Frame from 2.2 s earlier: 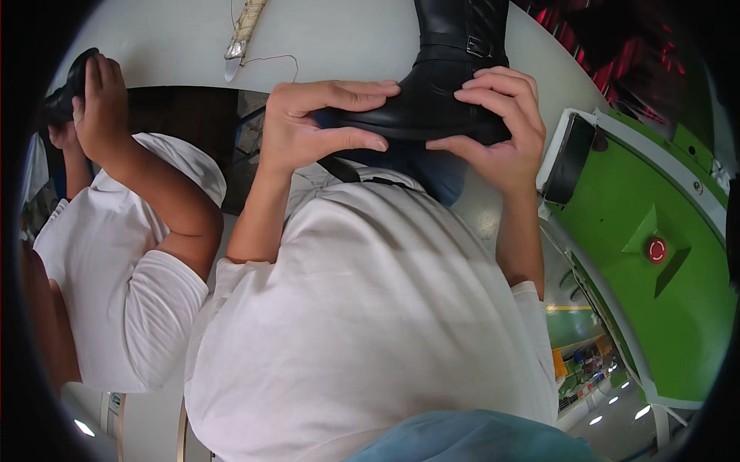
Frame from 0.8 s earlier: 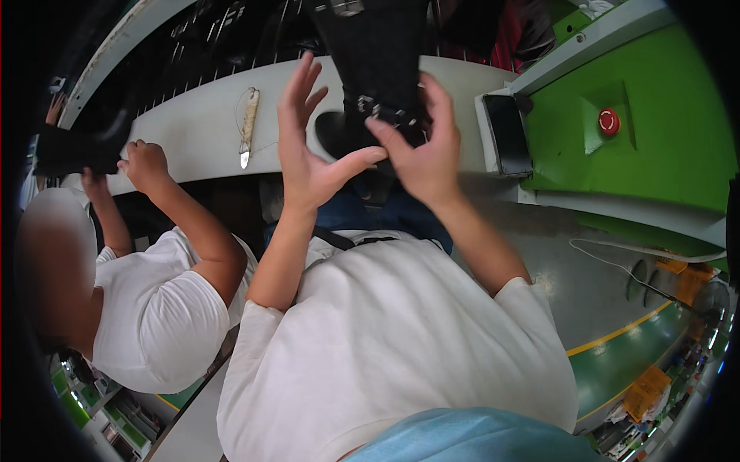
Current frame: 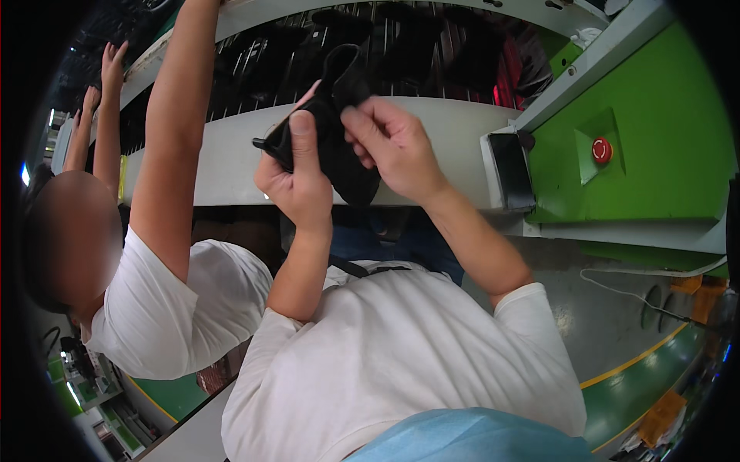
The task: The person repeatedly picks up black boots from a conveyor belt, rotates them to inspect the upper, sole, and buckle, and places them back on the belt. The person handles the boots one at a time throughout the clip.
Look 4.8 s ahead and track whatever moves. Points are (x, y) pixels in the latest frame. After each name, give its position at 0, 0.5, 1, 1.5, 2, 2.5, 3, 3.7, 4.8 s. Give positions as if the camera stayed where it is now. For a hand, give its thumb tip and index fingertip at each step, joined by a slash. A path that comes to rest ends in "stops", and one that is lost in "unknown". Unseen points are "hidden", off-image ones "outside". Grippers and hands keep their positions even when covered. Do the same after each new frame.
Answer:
black buckled boot: (333, 133) (310, 129) (242, 40) outside outside outside hidden hidden hidden
black buckled boot: hidden hidden hidden hidden (357, 105) (451, 173) (461, 178) (407, 218) (404, 220)
black rubber sole: hidden hidden outside outside outside outside (348, 85) (373, 103) (369, 116)
left hand: (302, 116)/(310, 99) (319, 132)/(311, 125) unknown
right hand: (347, 121)/(349, 141) (406, 162)/(402, 161) (349, 78)/(358, 77) (329, 30)/(335, 13) (332, 51)/(342, 54) (446, 106)/(435, 110) (464, 111)/(430, 128) (415, 159)/(387, 170) (411, 162)/(381, 178)

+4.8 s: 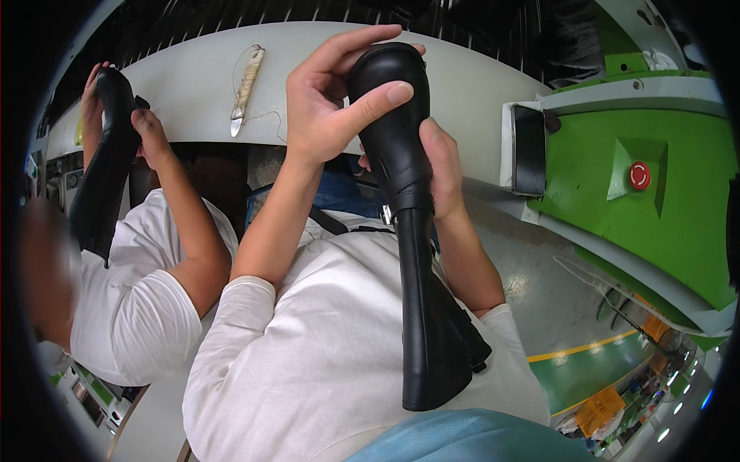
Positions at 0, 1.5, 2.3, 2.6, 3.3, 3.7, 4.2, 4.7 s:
black buckled boot: (407, 191) (421, 227) (427, 105) (399, 113) (396, 109) (391, 109) (415, 78) (386, 70)
black rubber sole: (387, 47) (396, 117) (401, 177) (392, 174) (388, 171) (375, 171) (430, 158) (481, 87)
left hand: (401, 88)/(396, 30) (364, 193)/(362, 90) (359, 189)/(356, 135) (370, 188)/(359, 150) (373, 184)/(367, 148) (371, 181)/(364, 151) (377, 182)/(382, 147) (385, 103)/(381, 30)
right hand: (428, 118)/(382, 127) (431, 188)/(437, 151) (446, 111)/(448, 113) (412, 154)/(431, 116) (390, 179)/(394, 158) (397, 157)/(399, 103) (444, 103)/(459, 69) (527, 72)/(502, 44)

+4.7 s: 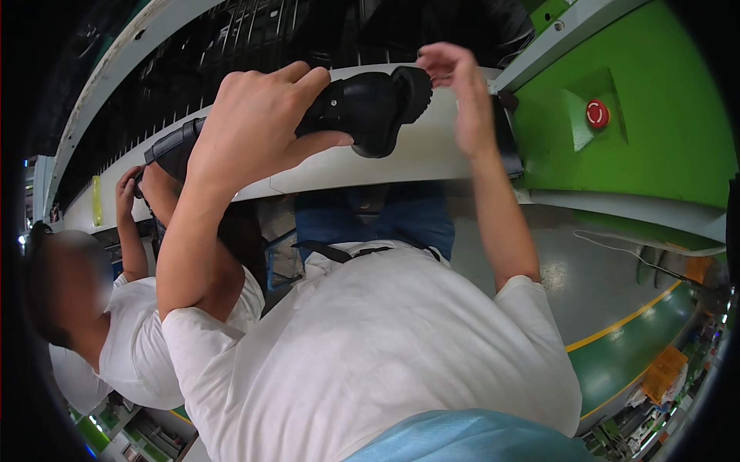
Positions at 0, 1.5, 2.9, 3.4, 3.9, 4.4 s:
black buckled boot: (330, 110) (352, 105) (352, 138) (346, 133) (367, 136) (340, 96)
black rubber sole: (413, 95) (399, 105) (355, 184) (361, 181) (378, 168) hidden
left hand: (337, 137)/(316, 80) (372, 133)/(349, 81) (368, 187)/(347, 147) (370, 182)/(349, 148) (370, 177)/(355, 133) (397, 167)/(398, 117)
right hand: (440, 66)/(420, 50) (403, 79)/(395, 67) (380, 174)/(384, 170) (386, 172)/(382, 158) (417, 168)/(406, 150) (401, 168)/(402, 159)

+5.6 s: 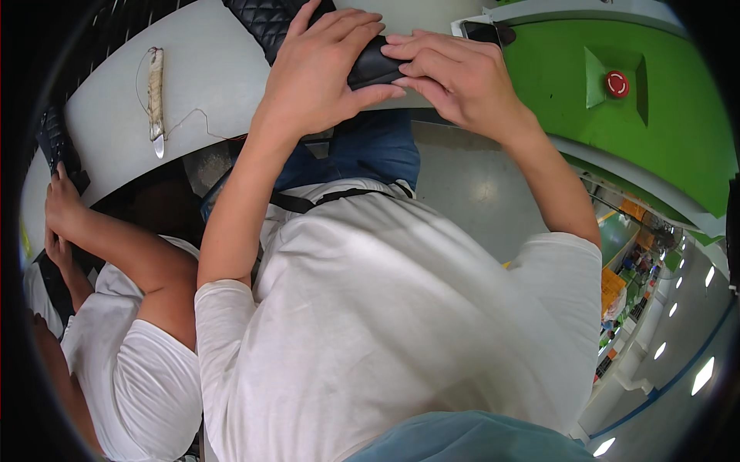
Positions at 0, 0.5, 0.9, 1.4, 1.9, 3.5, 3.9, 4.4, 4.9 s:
black buckled boot: (295, 25) (296, 15) (318, 16) (332, 47) (331, 45) (99, 153) hidden outside outside
black rubber sole: (376, 83) (405, 73) (400, 75) (332, 112) (324, 122) hidden hidden hidden hidden
left hand: (398, 89)/(377, 23) (390, 88)/(381, 33) (384, 89)/(382, 31) (320, 122)/(284, 89) (340, 115)/(325, 75) (267, 184)/(131, 27) unknown
right hand: (409, 83)/(414, 69) (419, 73)/(409, 31) (407, 83)/(404, 30) (382, 121)/(381, 74) (357, 107)/(358, 97) (297, 181)/(286, 27) (319, 76)/(314, 30) unknown

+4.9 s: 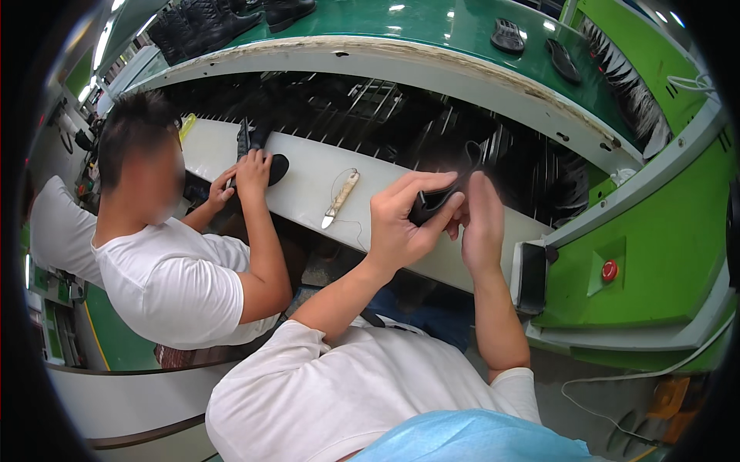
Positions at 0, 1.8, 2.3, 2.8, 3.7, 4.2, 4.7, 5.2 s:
black buckled boot: (445, 185) hidden outside hidden hidden hidden hidden hidden
black buckled boot: hidden (463, 155) (460, 189) (496, 232) (478, 255) (471, 265) (503, 374) (466, 301)
black rubber sole: (508, 36) hidden hidden (396, 67) (443, 238) (443, 238) (443, 238) (408, 212)
right hand: (481, 175)/(455, 195) (448, 163)/(458, 152) (473, 169)/(482, 180) (522, 244)/(516, 273) (522, 231)/(507, 251) (488, 239)/(497, 233) (496, 237)/(493, 227) (487, 244)/(479, 237)

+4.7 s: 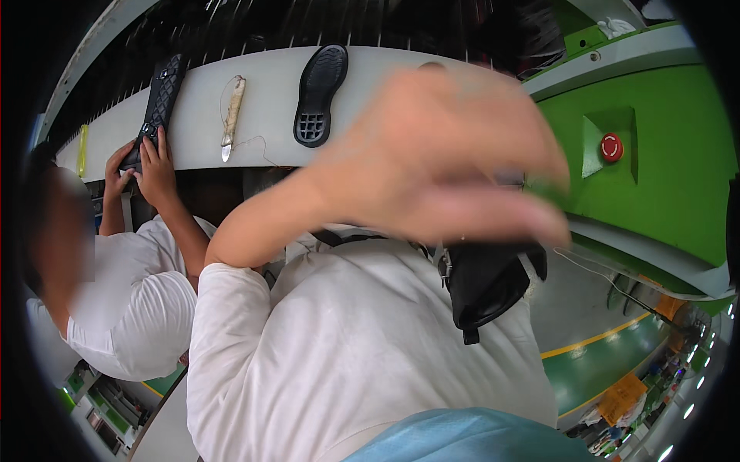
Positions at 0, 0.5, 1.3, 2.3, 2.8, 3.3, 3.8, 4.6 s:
black buckled boot: (486, 277) (419, 187) (396, 205) (389, 214) (388, 213) (390, 215) (392, 221) (402, 209)
black rubber sole: (319, 95) (319, 97) (350, 65) (340, 81) (340, 81) (340, 85) (347, 88) (355, 87)
left hand: (512, 173)/(526, 146) (334, 49)/(321, 36) (323, 65)/(366, 48) (372, 110)/(372, 63) (373, 111)/(373, 66) (378, 119)/(374, 70) (383, 125)/(378, 81) (332, 123)/(330, 66)
right hand: (436, 100)/(431, 87) (427, 111)/(416, 102) (400, 120)/(388, 112) (387, 133)/(387, 121) (388, 134)/(388, 121) (388, 138)/(390, 122) (390, 143)/(390, 127) (400, 166)/(415, 129)

